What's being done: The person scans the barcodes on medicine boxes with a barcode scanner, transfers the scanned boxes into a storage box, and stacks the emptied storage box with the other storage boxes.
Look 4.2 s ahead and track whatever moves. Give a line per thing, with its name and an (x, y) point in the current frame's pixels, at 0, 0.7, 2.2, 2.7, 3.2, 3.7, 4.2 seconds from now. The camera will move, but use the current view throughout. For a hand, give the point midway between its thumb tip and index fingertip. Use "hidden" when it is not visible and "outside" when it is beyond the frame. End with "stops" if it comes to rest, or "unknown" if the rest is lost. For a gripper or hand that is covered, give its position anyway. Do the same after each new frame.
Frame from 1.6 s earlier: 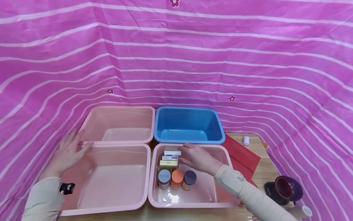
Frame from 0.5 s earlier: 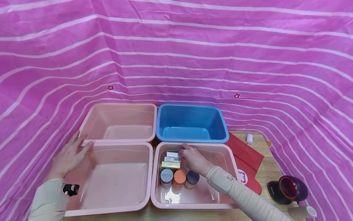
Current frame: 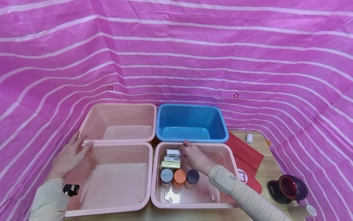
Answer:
white and green medicine box: (174, 153) (181, 147) (256, 156) (267, 175) (269, 174) (258, 153) (229, 126)
right hand: (179, 156) (189, 145) (274, 163) (286, 183) (287, 182) (277, 159) (245, 128)

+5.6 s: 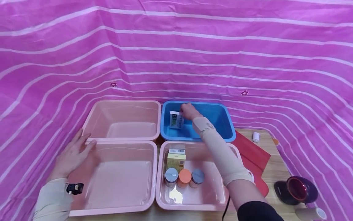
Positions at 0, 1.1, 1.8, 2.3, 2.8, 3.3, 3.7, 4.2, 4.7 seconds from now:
yellow medicine box: (176, 161) (176, 161) (176, 161) (176, 161) (182, 159) (193, 152) (217, 150) (253, 153) (273, 168)
right hand: (179, 114) (172, 132) (180, 159) (181, 162) (188, 155) (203, 151) (232, 152) (274, 159) (293, 175)

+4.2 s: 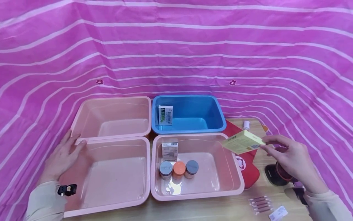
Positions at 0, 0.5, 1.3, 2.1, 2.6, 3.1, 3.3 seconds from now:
yellow medicine box: (243, 142) (262, 154) (267, 162) (248, 136) (221, 118) (188, 110) (178, 113)
right hand: (262, 146) (281, 160) (285, 167) (267, 138) (235, 116) (196, 105) (183, 106)

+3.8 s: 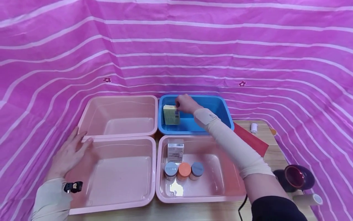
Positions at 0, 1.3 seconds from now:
right hand: (174, 109) (170, 117)

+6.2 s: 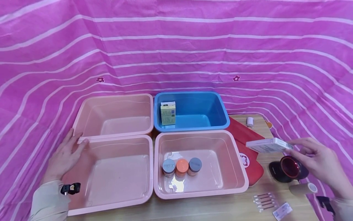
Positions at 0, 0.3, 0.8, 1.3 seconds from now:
white medicine box with gray print: (269, 145) (253, 132) (217, 117) (182, 108)
right hand: (289, 149) (271, 134) (228, 115) (186, 103)

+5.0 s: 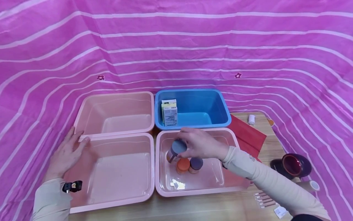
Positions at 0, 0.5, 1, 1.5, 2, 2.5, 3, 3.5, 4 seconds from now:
medicine bottle with gray lid: (176, 150) (214, 136) (263, 142) (279, 158) (284, 163) (284, 163) (279, 157) (258, 134) (207, 110)
right hand: (174, 151) (215, 138) (268, 142) (283, 158) (289, 164) (290, 164) (283, 158) (264, 133) (207, 105)

